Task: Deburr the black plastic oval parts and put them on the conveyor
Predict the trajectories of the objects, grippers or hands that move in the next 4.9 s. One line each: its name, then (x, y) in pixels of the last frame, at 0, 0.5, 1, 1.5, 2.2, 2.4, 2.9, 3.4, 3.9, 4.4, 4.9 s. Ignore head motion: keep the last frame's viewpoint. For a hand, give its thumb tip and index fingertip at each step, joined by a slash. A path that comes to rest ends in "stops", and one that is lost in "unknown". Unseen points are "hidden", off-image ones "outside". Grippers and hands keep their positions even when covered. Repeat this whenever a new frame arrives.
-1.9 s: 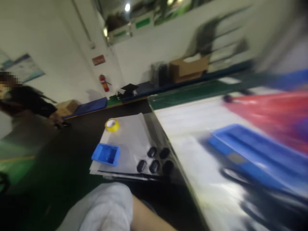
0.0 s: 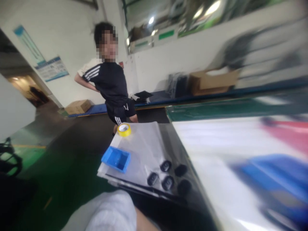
black plastic oval part: hidden hidden (299, 224) (299, 224) (299, 224) (299, 224) (299, 224) outside outside outside hidden

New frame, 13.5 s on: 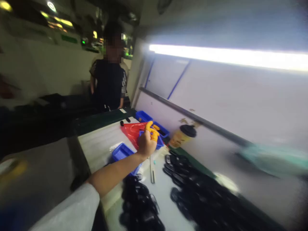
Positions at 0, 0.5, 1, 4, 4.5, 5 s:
left hand: (160, 135)/(166, 131) (127, 165)/(129, 163) (180, 209)/(176, 219) (132, 179)/(134, 176) (126, 187)/(125, 184) (126, 186)/(124, 182)

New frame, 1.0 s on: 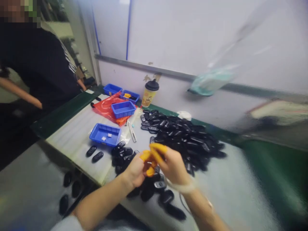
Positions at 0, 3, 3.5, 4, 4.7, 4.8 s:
left hand: (155, 151)/(154, 159) (114, 150)/(117, 146) (113, 158)/(114, 156) (113, 158)/(113, 155) (115, 161)/(114, 157) (115, 161)/(114, 157)

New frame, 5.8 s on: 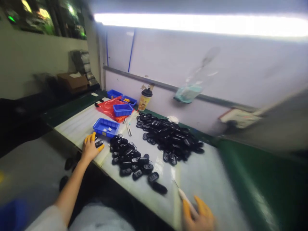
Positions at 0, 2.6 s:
left hand: (102, 144)/(95, 132) (100, 190)/(103, 187)
right hand: (187, 202)/(191, 197) (124, 216)/(126, 208)

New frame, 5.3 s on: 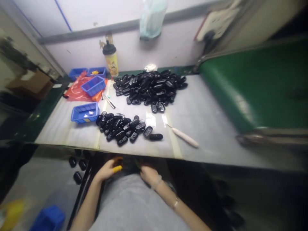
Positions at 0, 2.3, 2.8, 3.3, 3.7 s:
black plastic oval part: hidden hidden (101, 122) (109, 123) (106, 126)
left hand: (122, 168)/(123, 161) (101, 133)/(99, 125) (102, 127)/(98, 120) (106, 120)/(107, 116) (105, 127)/(105, 122)

